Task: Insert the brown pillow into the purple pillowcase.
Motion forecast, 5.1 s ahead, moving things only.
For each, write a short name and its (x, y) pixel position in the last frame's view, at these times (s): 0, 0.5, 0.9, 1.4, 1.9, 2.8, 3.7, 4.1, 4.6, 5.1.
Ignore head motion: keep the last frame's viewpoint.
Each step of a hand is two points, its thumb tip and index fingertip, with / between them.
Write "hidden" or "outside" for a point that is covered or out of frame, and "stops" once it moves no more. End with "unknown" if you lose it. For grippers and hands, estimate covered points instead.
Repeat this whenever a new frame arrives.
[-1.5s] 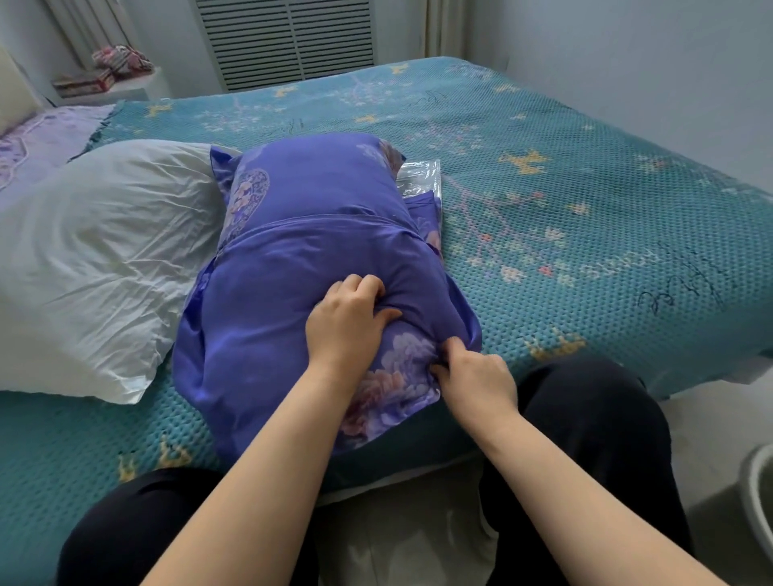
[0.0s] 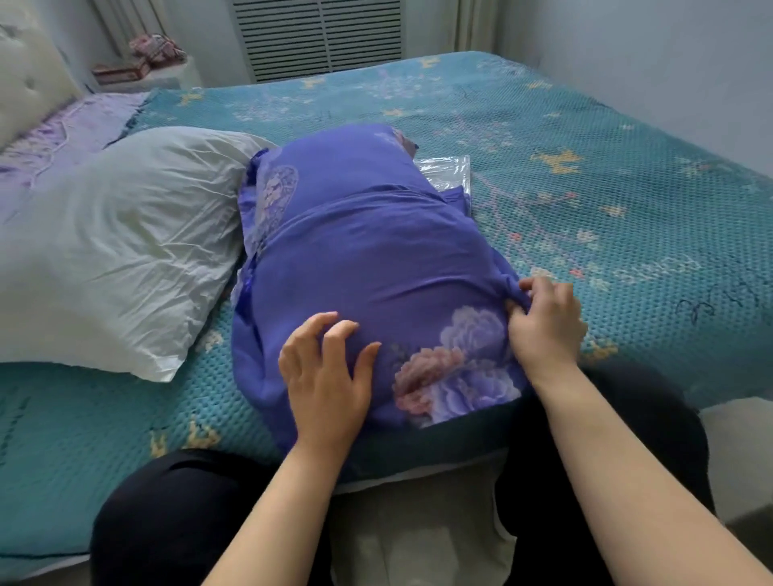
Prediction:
pillow in purple floral pillowcase: (368, 266) (371, 267) (376, 270) (370, 264) (378, 264) (363, 286) (371, 279) (377, 277) (364, 274) (355, 281)
left hand: (370, 338)/(350, 323) (319, 376)/(308, 359) (303, 309)/(299, 331) (368, 392)/(334, 360) (321, 407)/(326, 400) (322, 448)/(312, 436) (403, 293)/(402, 299) (357, 230)/(349, 226) (313, 227)/(296, 235) (289, 259)/(287, 250)
right hand: (511, 304)/(520, 291) (366, 372)/(371, 364) (356, 336)/(369, 343) (365, 329)/(374, 334) (326, 307)/(325, 276) (321, 242)/(336, 221) (444, 263)/(423, 233) (424, 244)/(422, 242) (428, 218)/(424, 225) (439, 209)/(440, 209)

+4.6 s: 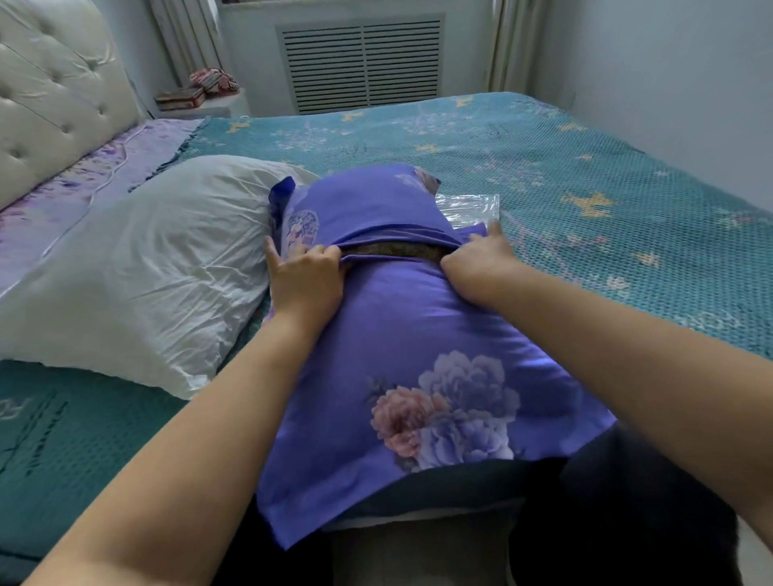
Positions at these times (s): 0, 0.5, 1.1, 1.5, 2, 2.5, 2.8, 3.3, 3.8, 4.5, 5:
left hand: (348, 261)/(331, 266) (323, 290)/(321, 279) (305, 276)/(306, 271) (332, 256)/(325, 258) (297, 296)/(287, 292) (275, 292)/(272, 289) (275, 282)/(272, 289) (315, 263)/(308, 235) (317, 279)/(328, 273) (270, 321)/(284, 307) (264, 363)/(272, 359)
right hand: (459, 258)/(455, 264) (471, 250)/(472, 249) (446, 254)/(447, 260) (399, 216)/(404, 226) (456, 249)/(456, 251) (473, 228)/(474, 224) (487, 221)/(489, 222) (422, 244)/(424, 183) (458, 233)/(457, 231) (512, 271)/(520, 284) (508, 294)/(508, 281)

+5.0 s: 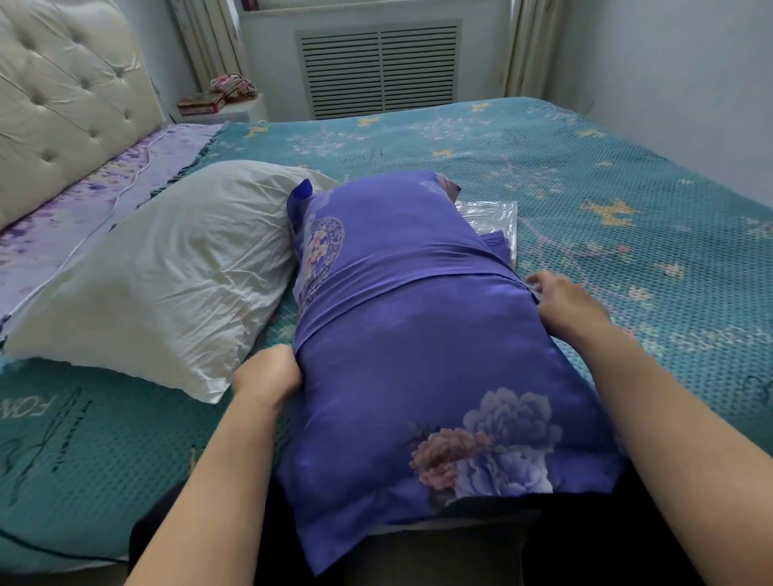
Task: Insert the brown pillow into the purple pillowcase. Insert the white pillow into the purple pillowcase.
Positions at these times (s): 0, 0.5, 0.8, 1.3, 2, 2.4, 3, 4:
pillow in purple floral pillowcase: (417, 326) (426, 328) (427, 326) (412, 329) (430, 326) (485, 162) (456, 277) (663, 129)
left hand: (280, 369)/(288, 365) (336, 317)/(341, 307) (347, 316)/(350, 320) (379, 291)/(360, 263) (344, 276)/(322, 284) (463, 270)/(474, 256) (426, 271)/(413, 240) (598, 152)/(607, 128)
right hand: (526, 305)/(527, 292) (520, 278)/(515, 278) (521, 287)/(507, 281) (421, 271)/(457, 244) (476, 258)/(485, 273) (466, 156)/(460, 154) (504, 277)/(539, 247) (761, 243)/(729, 237)

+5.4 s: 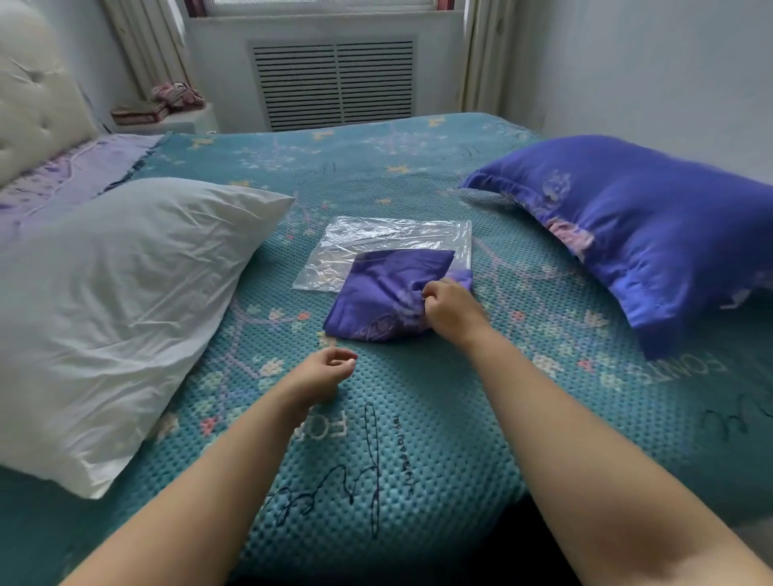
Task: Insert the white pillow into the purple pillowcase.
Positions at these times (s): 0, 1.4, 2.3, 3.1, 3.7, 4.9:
purple floral pillowcase: (393, 294) (362, 342) (370, 433) (372, 357) (361, 401) (354, 449)
left hand: (354, 361)/(358, 357) (181, 317)/(195, 315) (339, 399)/(328, 401) (187, 319)/(177, 316) (328, 350)/(324, 371) (363, 451)/(382, 453)
right hand: (430, 297)/(422, 303) (507, 272)/(497, 264) (371, 383)/(370, 395) (466, 310)/(486, 285) (313, 477)/(310, 481) (375, 316)/(371, 321)

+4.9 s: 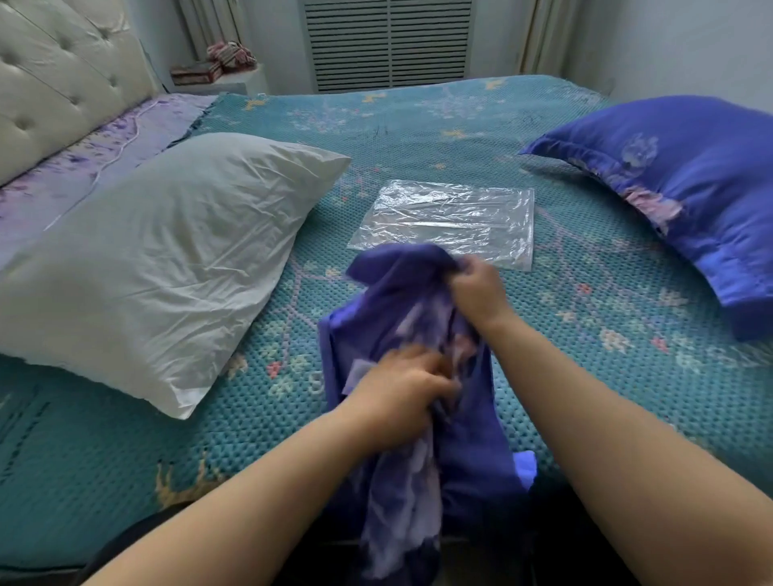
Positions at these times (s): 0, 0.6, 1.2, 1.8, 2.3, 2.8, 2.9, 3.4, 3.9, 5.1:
purple floral pillowcase: (423, 399) (494, 377) (421, 311) (421, 291) (428, 298) (446, 305) (448, 304) (379, 304) (377, 310) (353, 318)
white pillow: (169, 256) (169, 256) (169, 256) (169, 256) (169, 256) (169, 256) (169, 256) (169, 256) (169, 256) (126, 223)
left hand: (433, 401)/(450, 406) (430, 454)/(413, 443) (325, 309)/(302, 308) (305, 289)/(310, 290) (338, 313)/(333, 307) (360, 315)/(370, 310) (358, 296)/(365, 298) (301, 218)/(277, 244) (274, 245)/(296, 245) (75, 217)/(73, 217)
right hand: (446, 273)/(441, 278) (472, 352)/(514, 354) (421, 322)/(427, 331) (452, 254)/(445, 232) (496, 239)/(483, 248) (489, 224)/(480, 264) (465, 258)/(472, 279) (327, 366)/(331, 320) (396, 333)/(404, 322) (228, 366)/(236, 322)

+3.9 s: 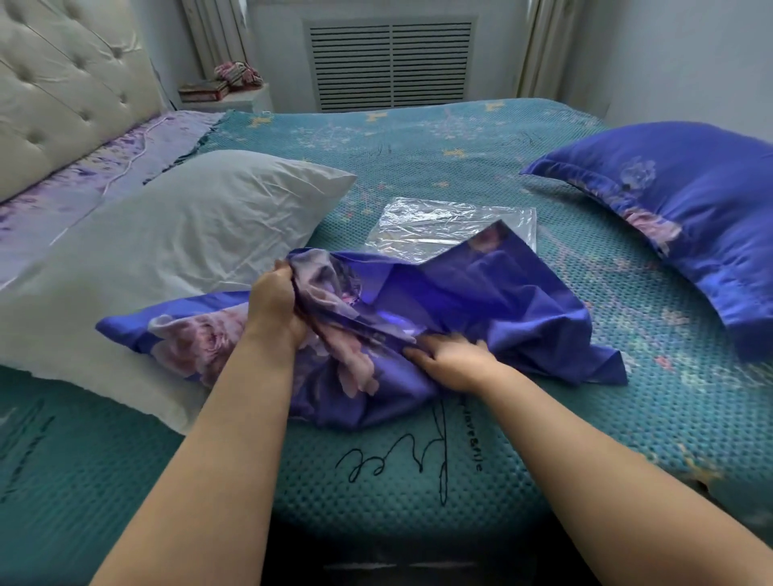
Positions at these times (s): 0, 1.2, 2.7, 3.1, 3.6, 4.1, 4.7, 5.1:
purple floral pillowcase: (386, 326) (356, 334) (201, 355) stops
white pillow: (169, 260) (138, 238) (572, 345) (572, 344) (567, 309) (543, 306) (589, 309) (582, 313)
left hand: (284, 261)/(306, 261) (88, 231)/(85, 231) (449, 339)/(427, 278) (404, 334)/(430, 261) (410, 317)/(395, 303) (414, 332)/(396, 261) (425, 332)/(410, 303) (409, 343)/(399, 303)
right hand: (404, 349)/(410, 338) (235, 382)/(244, 337) (451, 327)/(451, 311) (455, 318)/(457, 320) (410, 362)/(436, 294) (409, 351)/(429, 282) (414, 344)/(427, 276) (407, 354)/(407, 303)

